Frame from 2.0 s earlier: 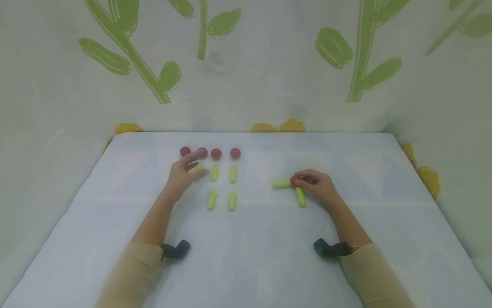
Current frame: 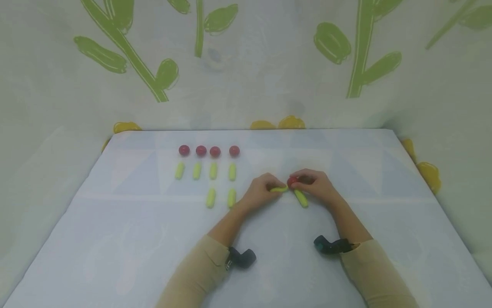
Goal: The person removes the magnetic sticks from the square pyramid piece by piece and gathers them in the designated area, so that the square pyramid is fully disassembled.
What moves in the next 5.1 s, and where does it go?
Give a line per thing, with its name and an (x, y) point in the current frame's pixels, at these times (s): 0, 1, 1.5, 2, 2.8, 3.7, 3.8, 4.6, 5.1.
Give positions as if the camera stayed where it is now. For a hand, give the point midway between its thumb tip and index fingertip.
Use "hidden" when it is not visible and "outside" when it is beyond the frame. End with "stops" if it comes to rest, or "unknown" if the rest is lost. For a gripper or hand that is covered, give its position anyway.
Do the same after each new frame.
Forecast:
yellow-green magnetic stick: (278, 189) (277, 202) (265, 207) (242, 206) (204, 197) (191, 195) stops
left hand: (282, 190) (278, 204) (267, 209) (244, 208) (204, 199) (190, 196) (190, 196) (213, 193) (243, 203)

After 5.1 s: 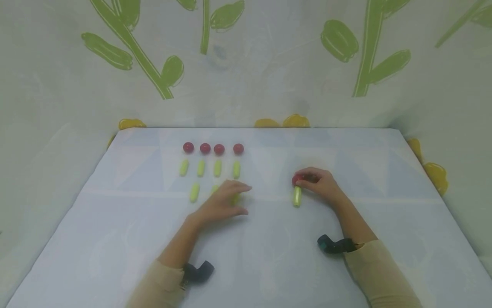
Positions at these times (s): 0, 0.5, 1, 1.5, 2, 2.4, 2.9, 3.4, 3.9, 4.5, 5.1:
yellow-green magnetic stick: (297, 196) (294, 196) (292, 195) (290, 195) (293, 201) (293, 204) (286, 206) (268, 200) (233, 194) (179, 192) (175, 194)
red magnetic ball: (298, 180) (298, 181) (298, 181) (300, 182) (299, 183) (299, 180) (302, 173) (294, 162) (282, 156) (265, 148) (256, 148)
left hand: (247, 201) (280, 201) (292, 198) (290, 197) (295, 203) (295, 206) (288, 209) (269, 204) (234, 195) (181, 191) (175, 194)
right hand: (295, 179) (295, 179) (295, 180) (298, 183) (298, 183) (297, 180) (301, 173) (293, 162) (280, 156) (264, 148) (255, 148)

